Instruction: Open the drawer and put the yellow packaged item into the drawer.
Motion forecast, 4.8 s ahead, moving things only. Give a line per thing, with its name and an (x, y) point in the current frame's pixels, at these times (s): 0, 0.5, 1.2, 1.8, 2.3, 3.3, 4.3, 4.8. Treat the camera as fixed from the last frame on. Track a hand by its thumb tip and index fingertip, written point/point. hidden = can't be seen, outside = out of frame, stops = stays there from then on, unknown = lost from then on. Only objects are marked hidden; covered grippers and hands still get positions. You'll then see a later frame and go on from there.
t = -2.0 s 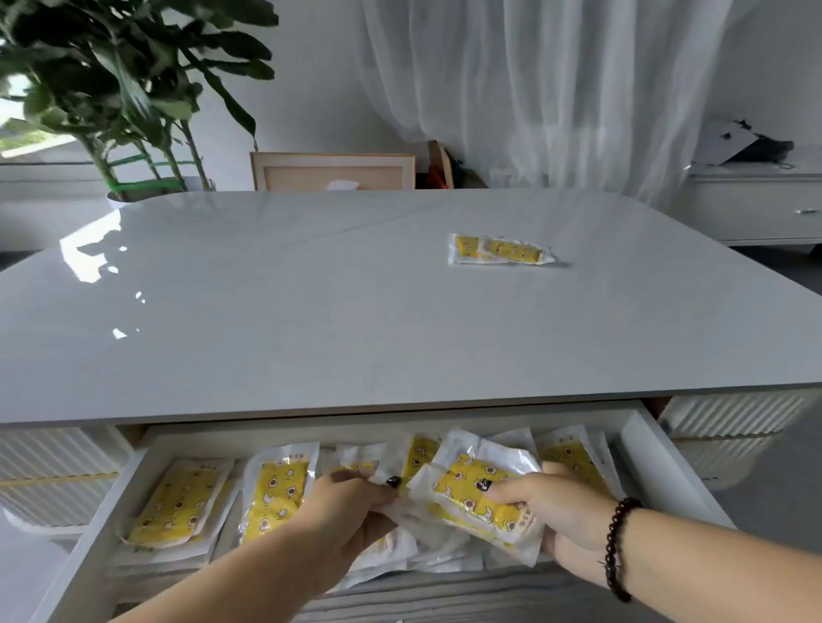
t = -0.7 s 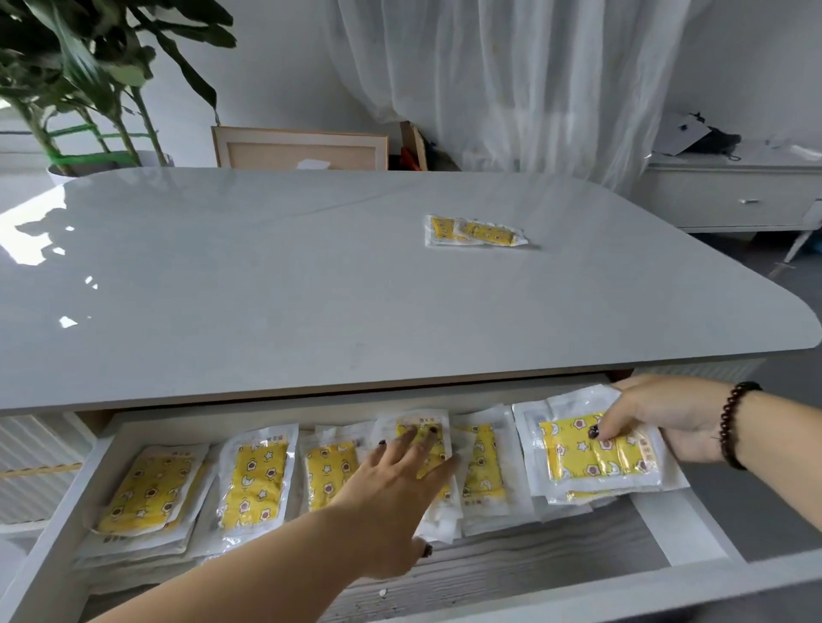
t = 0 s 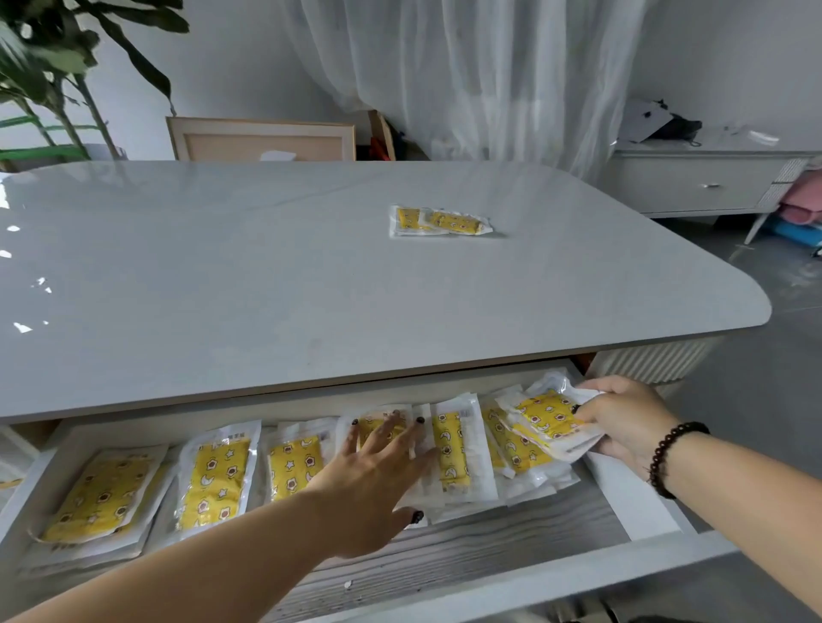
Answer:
yellow patterned packet bunch: (552, 416) (516, 429) (512, 434) (522, 434) (515, 423) stops
yellow patterned packet: (455, 224) (455, 224) (455, 224) (455, 224) (455, 224) (404, 223) (353, 206) (359, 229)
yellow patterned packet: (414, 221) (414, 221) (414, 221) (414, 221) (414, 221) (414, 221) (340, 179) (354, 234)
left hand: (424, 505)/(442, 439) (467, 504)/(481, 426) (498, 492)/(488, 414) (474, 431)/(483, 414) (312, 265)/(310, 244) (349, 222)/(340, 210) (329, 222)/(329, 176) (346, 238)/(337, 221)
right hand: (581, 422)/(570, 395) (550, 421)/(546, 410) (526, 470)/(505, 388) (527, 468)/(524, 432) (504, 274)/(502, 268) (396, 234)/(428, 220) (361, 217)/(367, 178) (361, 233)/(361, 201)

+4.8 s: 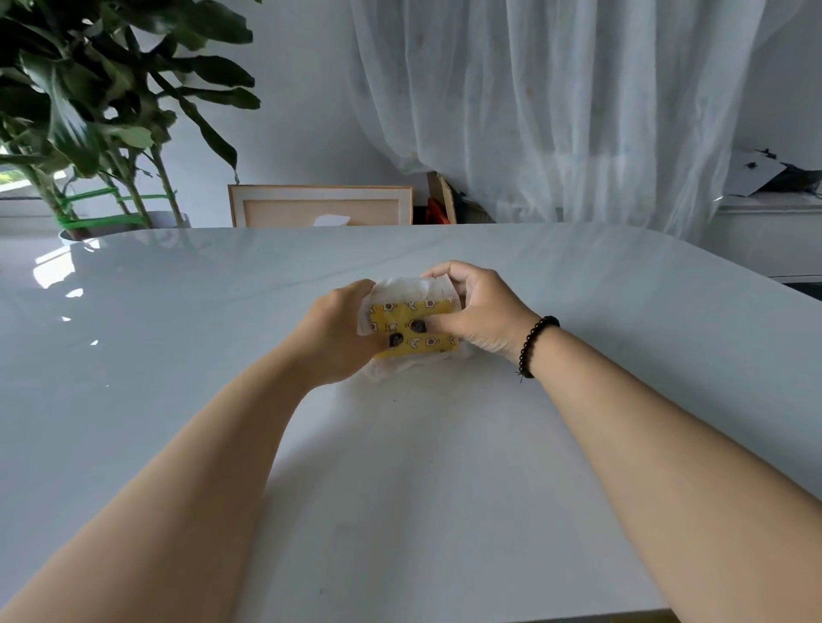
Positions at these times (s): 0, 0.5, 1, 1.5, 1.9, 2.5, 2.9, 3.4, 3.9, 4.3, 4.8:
yellow patterned packet: (414, 326) (387, 336) outside outside outside outside outside outside outside outside outside
yellow patterned packet: (406, 328) (359, 334) outside hidden outside outside outside outside outside outside outside
left hand: (394, 331)/(384, 309) (350, 335)/(336, 309) outside outside outside outside outside outside outside outside outside
right hand: (416, 324)/(418, 281) (392, 340)/(392, 305) (338, 585)/(361, 548) outside outside/(608, 618) outside outside outside outside outside outside

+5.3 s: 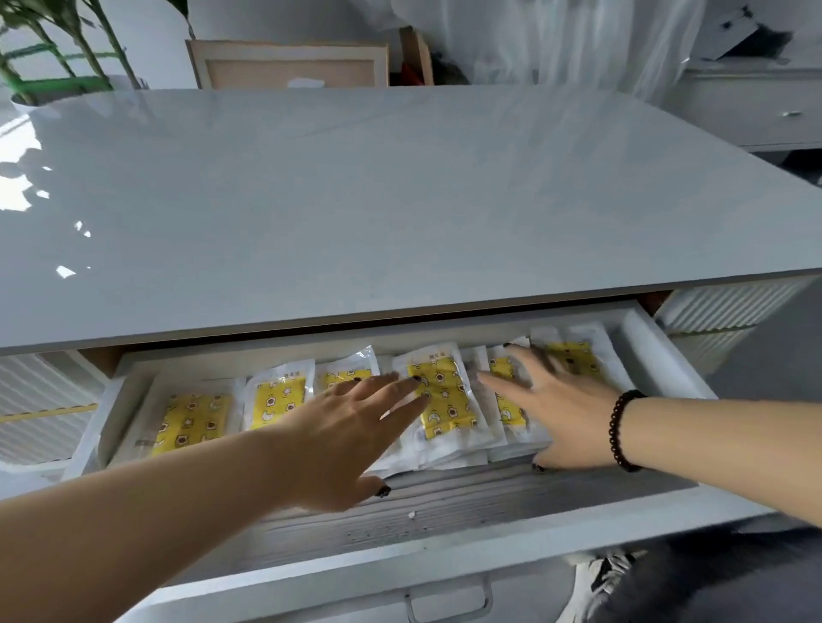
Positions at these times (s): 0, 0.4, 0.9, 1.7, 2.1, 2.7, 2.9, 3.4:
white drawer: (398, 456) (398, 456) (398, 456) (442, 463) (435, 422) (427, 384) (419, 370) (417, 360)
left hand: (402, 475)/(435, 383) (455, 461)/(500, 393) (448, 444)/(447, 396) (393, 472)/(367, 373) (421, 446)/(372, 309) (310, 404)/(321, 290) (301, 382)/(313, 288) (302, 359)/(309, 274)
right hand: (531, 459)/(473, 367) (572, 443)/(545, 348) (578, 446)/(549, 348) (470, 462)/(467, 389) (436, 438)/(441, 309) (484, 383)/(460, 284) (483, 361)/(460, 282) (477, 325)/(458, 266)

